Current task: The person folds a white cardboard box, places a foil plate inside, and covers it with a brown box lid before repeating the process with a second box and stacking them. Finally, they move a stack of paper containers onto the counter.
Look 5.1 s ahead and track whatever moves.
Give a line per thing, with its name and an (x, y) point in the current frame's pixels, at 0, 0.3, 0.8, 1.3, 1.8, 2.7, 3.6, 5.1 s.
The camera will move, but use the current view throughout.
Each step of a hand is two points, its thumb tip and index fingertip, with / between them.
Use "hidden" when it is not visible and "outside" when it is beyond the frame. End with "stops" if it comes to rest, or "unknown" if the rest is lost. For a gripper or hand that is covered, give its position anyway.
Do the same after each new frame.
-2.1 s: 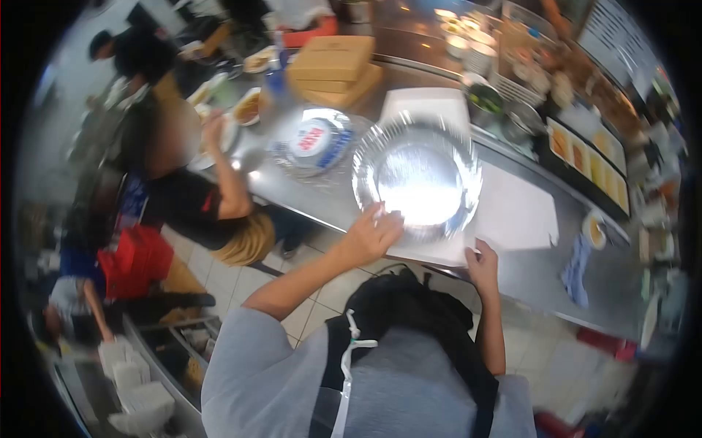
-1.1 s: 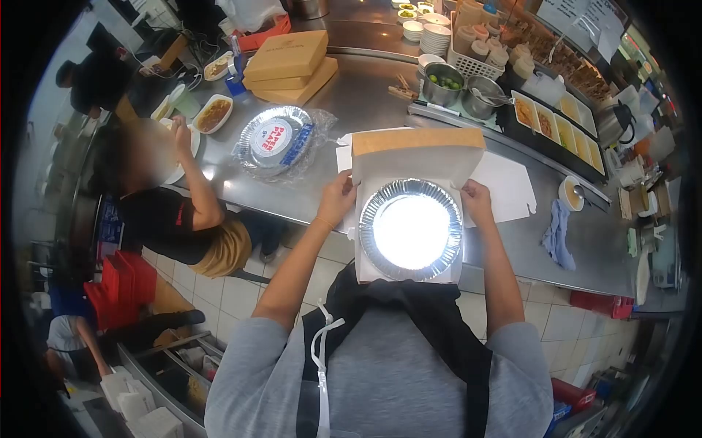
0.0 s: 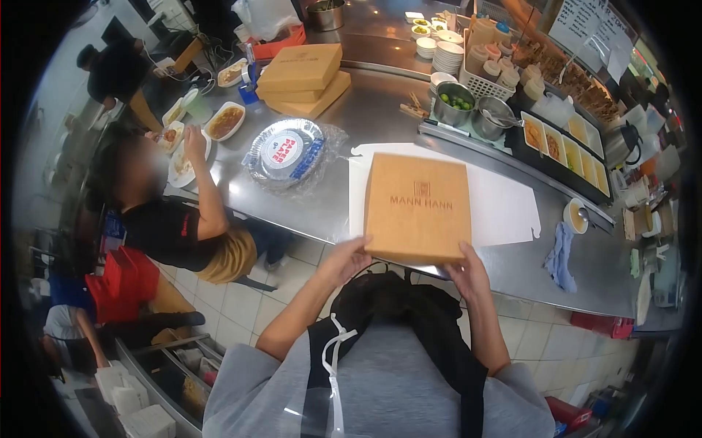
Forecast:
brown and white cardboard box: (418, 207) (411, 194) (408, 186) (313, 53) (307, 60) stops
flat brown and white cardboard box blank: (491, 204) (491, 204) (491, 204) (491, 204) (491, 204) (435, 250) (459, 208) (443, 211)
left hand: (366, 237)/(371, 239) (363, 218)/(367, 223) (366, 223)/(363, 207) (365, 226)/(361, 203) (373, 228)/(367, 198) (375, 278)/(374, 277) (348, 252)/(358, 249) (372, 202)/(353, 177)
right hand: (464, 242)/(455, 238) (453, 226)/(448, 224) (446, 229)/(449, 227) (327, 66)/(343, 67) (422, 177)/(424, 173) (473, 310)/(470, 303) (512, 297)/(509, 289) (513, 241)/(526, 232)

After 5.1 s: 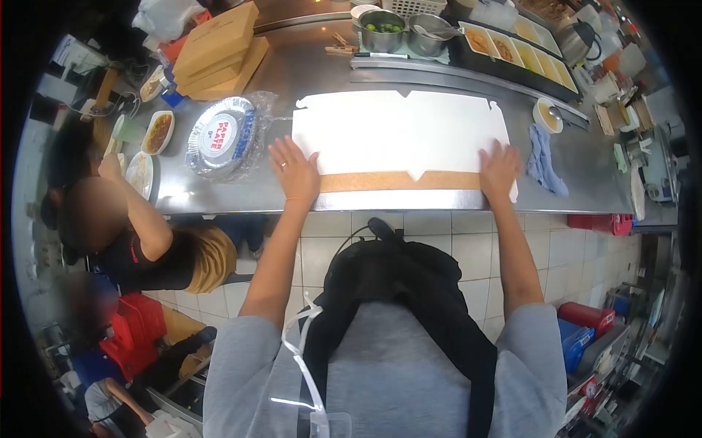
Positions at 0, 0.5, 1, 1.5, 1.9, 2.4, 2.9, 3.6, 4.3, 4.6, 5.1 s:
flat brown and white cardboard box blank: (400, 140) (415, 143) (419, 146) (410, 146) (375, 151) (384, 147) (303, 49) (380, 202) (377, 120) (373, 120) (366, 118)
left hand: (322, 153)/(293, 135) (332, 159)/(312, 138) (423, 195)/(414, 190) (419, 197)/(416, 189) (317, 204)/(302, 187) (316, 197)/(305, 186) (302, 107)/(286, 73) (331, 231)/(341, 210) (331, 137)/(302, 129) (332, 141)/(313, 124) (329, 142)/(300, 124)
right hand: (487, 152)/(498, 141) (497, 156)/(510, 145) (507, 213)/(512, 192) (510, 188)/(518, 180) (431, 192)/(433, 175) (401, 195)/(402, 187) (473, 80)/(493, 75) (441, 199)/(432, 188) (428, 143)/(451, 123) (425, 143)/(437, 123) (425, 140)/(438, 120)

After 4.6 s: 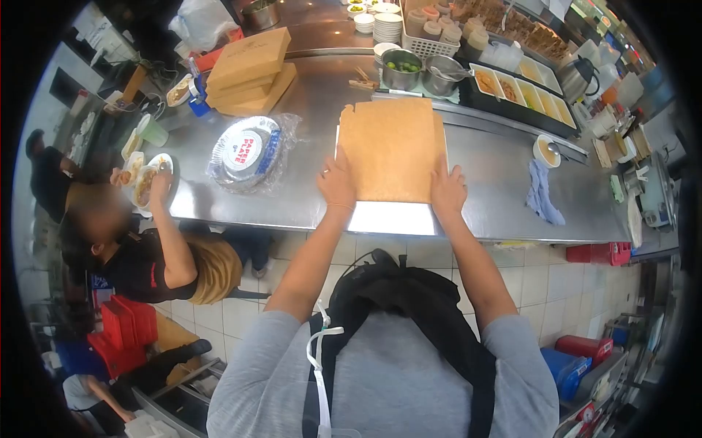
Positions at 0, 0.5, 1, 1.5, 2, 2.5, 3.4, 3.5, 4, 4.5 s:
flat brown and white cardboard box blank: (391, 151) (384, 150) (331, 219) (251, 384) (233, 411) (155, 404) (141, 391) (140, 391) (136, 389) (134, 389)
left hand: (351, 167)/(335, 150) (347, 168)/(323, 149) (313, 283)/(303, 267) (313, 403)/(310, 400) (278, 429)/(273, 425) outside (160, 429)/(161, 428) (159, 428)/(160, 428) (152, 427)/(153, 427) (155, 420)/(156, 419)
right hand: (434, 175)/(445, 157) (434, 172)/(446, 154) (382, 232)/(376, 209) (274, 366)/(272, 359) (241, 396)/(236, 392) (177, 393)/(174, 391) (164, 395)/(166, 394) (163, 396)/(166, 396) (161, 392)/(165, 393) (153, 397)/(158, 398)

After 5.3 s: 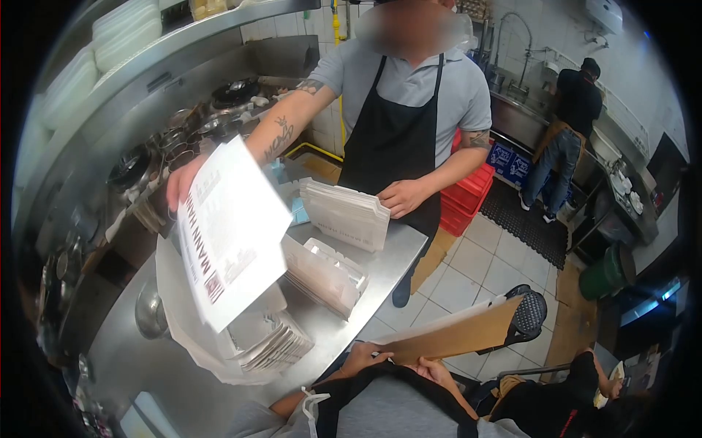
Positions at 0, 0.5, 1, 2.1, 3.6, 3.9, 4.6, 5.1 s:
flat brown and white cardboard box blank: (453, 333) (453, 330) (451, 325) (424, 428) hidden hidden hidden hidden
left hand: (390, 352)/(386, 346) (395, 359)/(391, 353) (399, 364)/(394, 355) (398, 424)/(397, 389) unknown
right hand: (420, 357)/(409, 350) (420, 358)/(411, 348) (416, 358)/(405, 348) outside unknown

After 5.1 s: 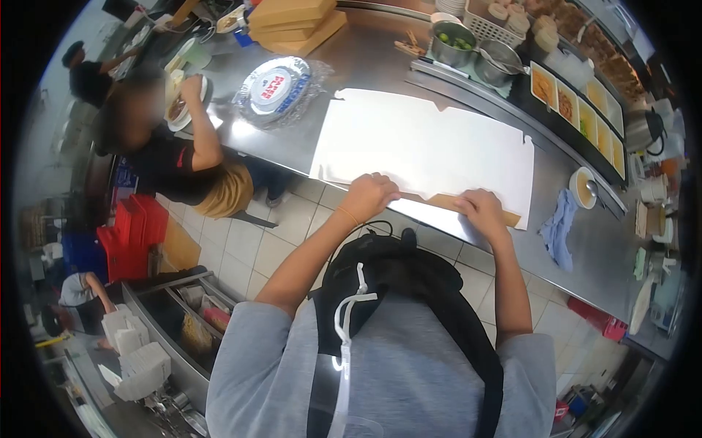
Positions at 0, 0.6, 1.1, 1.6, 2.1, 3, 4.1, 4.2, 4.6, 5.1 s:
flat brown and white cardboard box blank: (426, 157) (429, 156) (415, 152) (386, 169) (377, 149) (359, 38) (376, 147) (386, 192) (385, 179) (378, 132)
left hand: (396, 196)/(392, 193) (396, 198)/(394, 197) (379, 197)/(383, 189) (355, 203)/(354, 203) (299, 173)/(271, 167) (334, 109)/(337, 81) (327, 195)/(329, 182) (337, 219)/(342, 209) (331, 201)/(341, 195) (369, 163)/(354, 142)
right hand: (458, 202)/(462, 203) (522, 232)/(532, 219) (526, 221)/(528, 213) (470, 233)/(486, 196) (409, 180)/(409, 159) (505, 32)/(500, 28) (445, 177)/(439, 171) (444, 206)/(437, 199) (441, 201)/(433, 195) (407, 161)/(411, 136)

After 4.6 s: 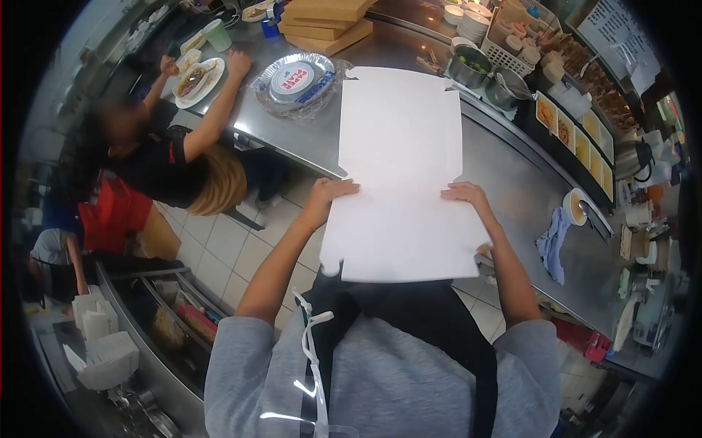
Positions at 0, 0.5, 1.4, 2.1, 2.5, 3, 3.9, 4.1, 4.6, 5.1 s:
flat brown and white cardboard box blank: (401, 178) (398, 134) (397, 99) (446, 164) (448, 156) (446, 156) (450, 161) (442, 154) (440, 154) (425, 131)
left hand: (344, 195)/(355, 190) (385, 163)/(375, 140) (413, 153)/(409, 128) (387, 199)/(395, 189) (404, 170)/(407, 159) (377, 138)/(362, 114) (450, 201)/(453, 202) (441, 211)/(456, 193) (326, 167)/(337, 149) (368, 70)/(357, 83)
right hand: (453, 205)/(446, 199) (421, 166)/(428, 143) (423, 139)/(405, 93) (476, 231)/(474, 221) (474, 198)/(474, 191) (508, 196)/(522, 183) (512, 227)/(534, 213) (509, 233)/(520, 219) (437, 189)/(445, 188) (467, 150)/(470, 155)

